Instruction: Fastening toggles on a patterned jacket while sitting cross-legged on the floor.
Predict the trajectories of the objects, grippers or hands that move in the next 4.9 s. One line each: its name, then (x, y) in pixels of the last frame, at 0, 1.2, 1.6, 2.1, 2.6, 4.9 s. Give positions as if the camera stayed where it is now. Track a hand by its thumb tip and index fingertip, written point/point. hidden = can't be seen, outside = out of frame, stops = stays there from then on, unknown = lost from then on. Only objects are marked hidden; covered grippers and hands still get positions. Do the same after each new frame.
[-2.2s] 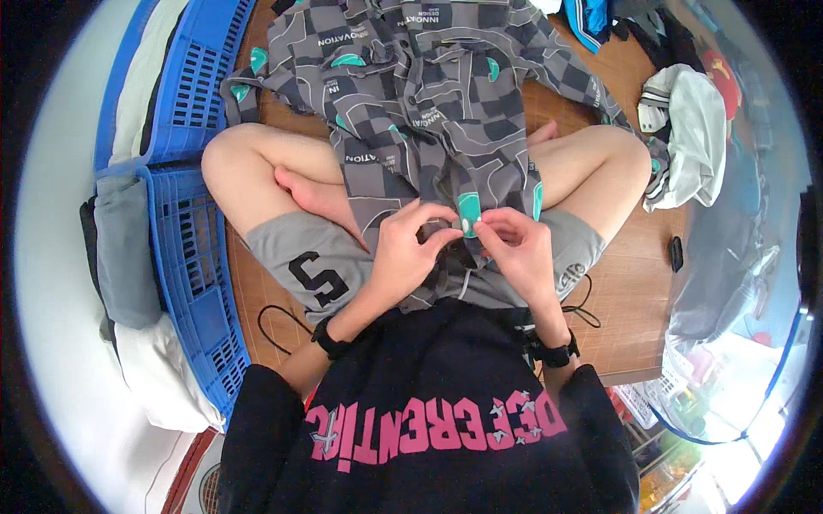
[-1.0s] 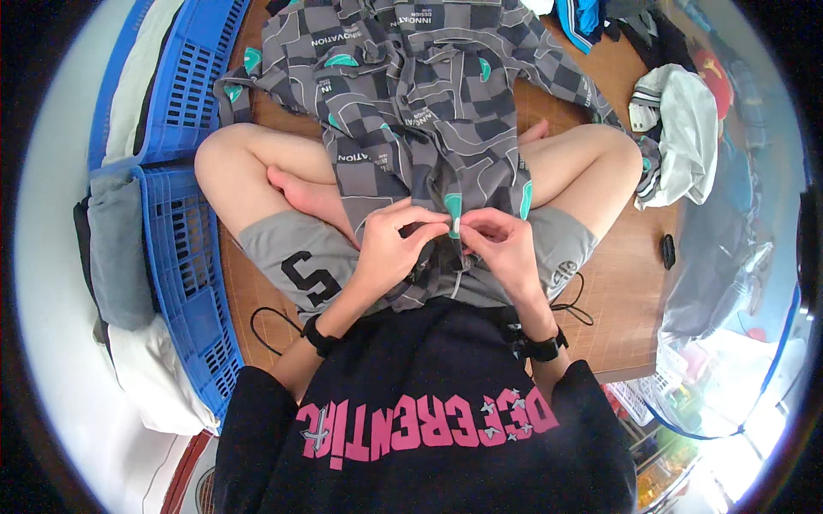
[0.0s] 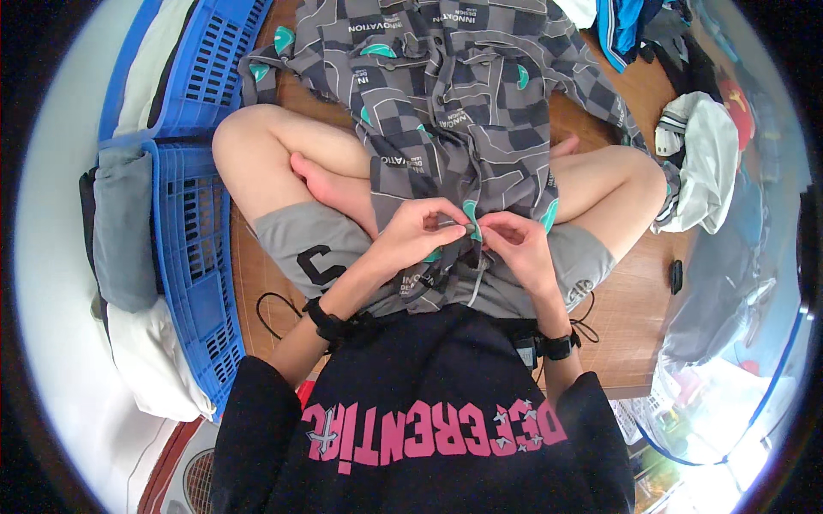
left hand: (463, 230)/(466, 224) (450, 224)/(449, 220) (439, 221)/(434, 214) (439, 208)/(427, 215) (438, 212)/(425, 215) (446, 227)/(436, 224)
right hand: (482, 232)/(477, 224) (468, 232)/(472, 223) (451, 231)/(454, 222) (455, 221)/(457, 213) (454, 221)/(452, 215) (459, 227)/(462, 225)

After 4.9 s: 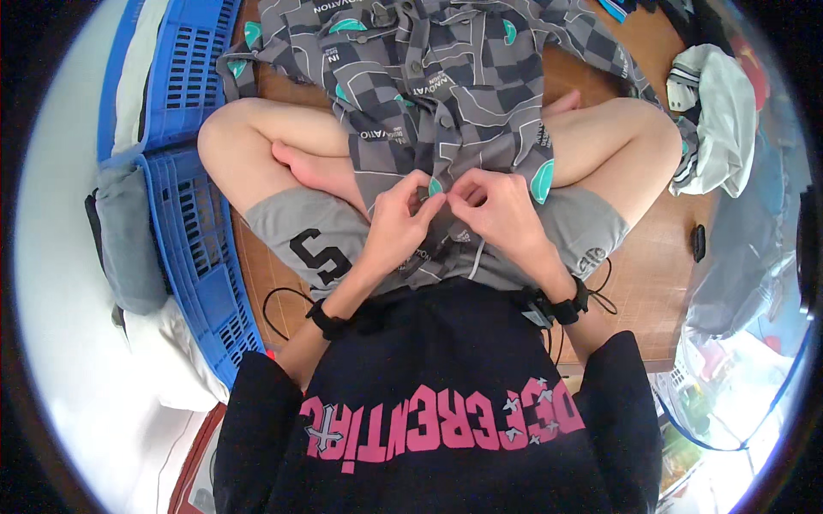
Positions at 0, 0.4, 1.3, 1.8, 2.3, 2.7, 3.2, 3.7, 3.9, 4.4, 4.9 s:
left hand: (441, 197)/(431, 196) (443, 196)/(436, 191) (439, 203)/(426, 204) (435, 202)/(425, 199) (442, 190)/(428, 197) (438, 182)/(424, 187) (449, 177)/(432, 188) (466, 176)/(447, 158) stops
right hand: (453, 197)/(457, 194) (456, 201)/(458, 197) (455, 202)/(458, 196) (452, 199)/(454, 193) (447, 202)/(451, 194) (449, 204)/(453, 190) (455, 205)/(455, 189) (479, 196)/(480, 192) (480, 196)/(481, 192) (479, 195)/(484, 191) (475, 204)/(480, 190)

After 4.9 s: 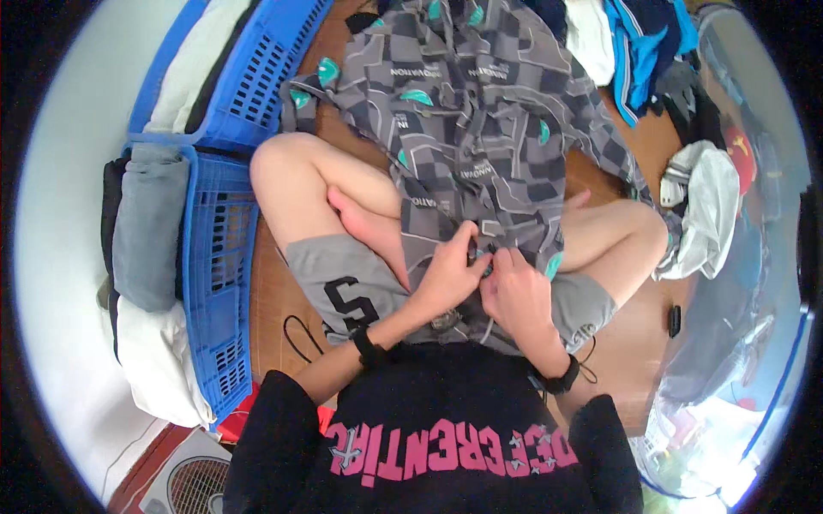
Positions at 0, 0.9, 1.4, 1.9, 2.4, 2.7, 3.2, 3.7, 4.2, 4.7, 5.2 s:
gray checkered jacket with teal patches: (472, 149) (468, 143) (472, 144) (477, 149) (478, 149) (478, 150) (479, 149) (493, 136) (508, 126) (503, 146) (486, 150)
left hand: (490, 254)/(478, 238) (476, 251)/(467, 236) (489, 252)/(477, 233) (494, 254)/(483, 237) (494, 252)/(486, 236) (493, 255)/(487, 239) (491, 239)/(487, 224) (508, 199)/(500, 190) (483, 201)/(469, 220) (479, 215)/(478, 234) (495, 217)/(489, 246)
right hand: (494, 277)/(500, 267) (478, 271)/(486, 268) (492, 269)/(502, 266) (501, 273)/(507, 269) (501, 272)/(507, 268) (503, 273)/(508, 268) (507, 264)/(513, 253) (513, 236)/(526, 223) (501, 240)/(515, 229) (495, 251)/(504, 238) (506, 242)/(513, 236)

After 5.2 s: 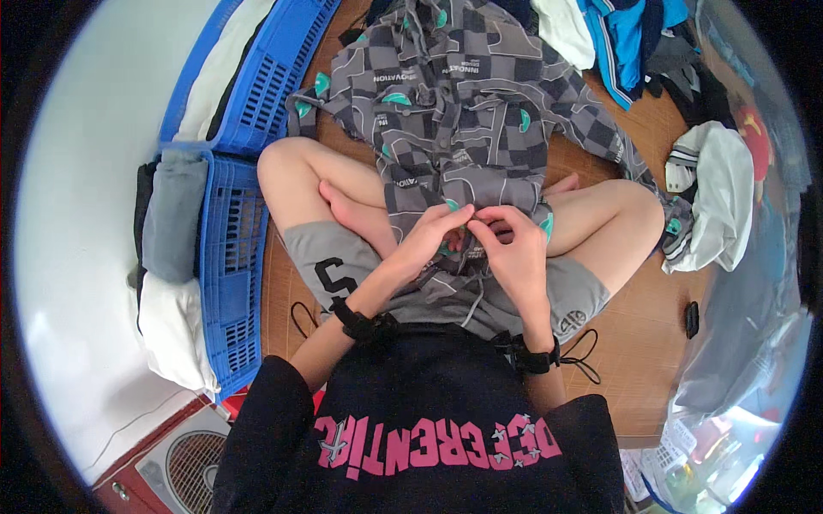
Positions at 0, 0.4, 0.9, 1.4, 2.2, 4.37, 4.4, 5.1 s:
left hand: (468, 202)/(467, 230) (465, 201)/(463, 233) (475, 235)/(472, 239) (475, 238)/(471, 246) (458, 230)/(456, 251) (491, 241)/(471, 242) (491, 241)/(470, 242) (477, 234)/(460, 239)
right hand: (476, 224)/(485, 218) (475, 223)/(482, 223) (480, 228)/(482, 226) (480, 232)/(482, 231) (465, 233)/(472, 231) (499, 239)/(501, 237) (494, 240)/(497, 237) (480, 244)/(488, 238)

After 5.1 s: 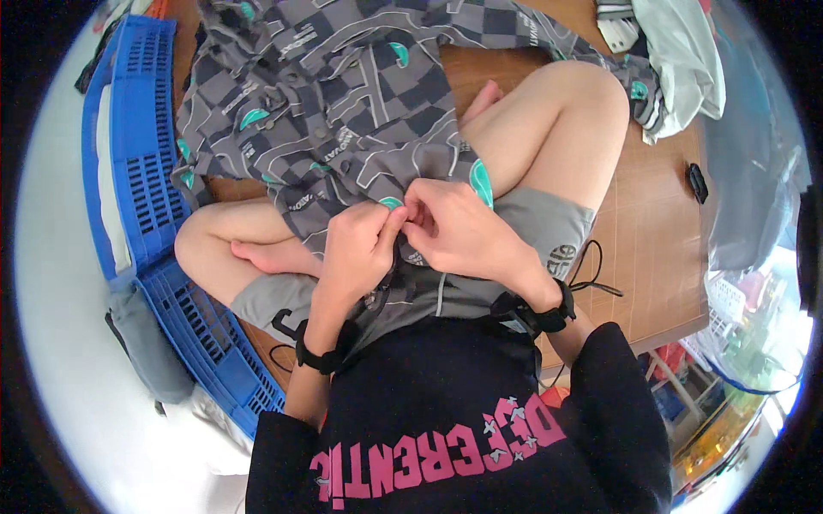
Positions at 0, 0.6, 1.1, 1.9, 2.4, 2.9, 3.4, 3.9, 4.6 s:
gray checkered jacket with teal patches: (332, 125) (328, 105) (330, 92) (325, 105) (325, 119) (321, 129) stops
left hand: (405, 212)/(392, 224) (390, 203)/(371, 223) (392, 193)/(375, 215) (391, 189)/(388, 200) (393, 188)/(392, 195) (403, 208)/(398, 206) (390, 200)/(382, 198) (383, 215)/(370, 204) (378, 213)/(378, 204)
right hand: (413, 223)/(419, 212) (401, 216)/(404, 214) (400, 209)/(403, 205) (399, 210)/(408, 203) (404, 197)/(408, 197) (404, 200)/(413, 205) (402, 190)/(409, 188) (394, 202)/(401, 198) (394, 211)/(404, 203)

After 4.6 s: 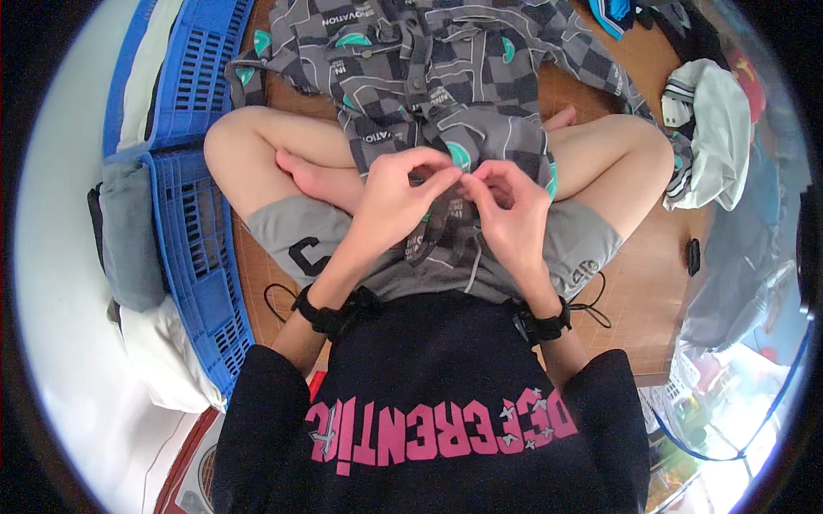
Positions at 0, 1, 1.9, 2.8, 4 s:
left hand: (454, 174)/(451, 168) (470, 194)/(462, 186) (470, 185)/(460, 184) (467, 187)/(461, 181) (466, 169)/(457, 190)
right hand: (467, 179)/(476, 175) (483, 186)/(484, 188) (483, 187)/(490, 176) (486, 191)/(495, 183) (475, 192)/(482, 196)

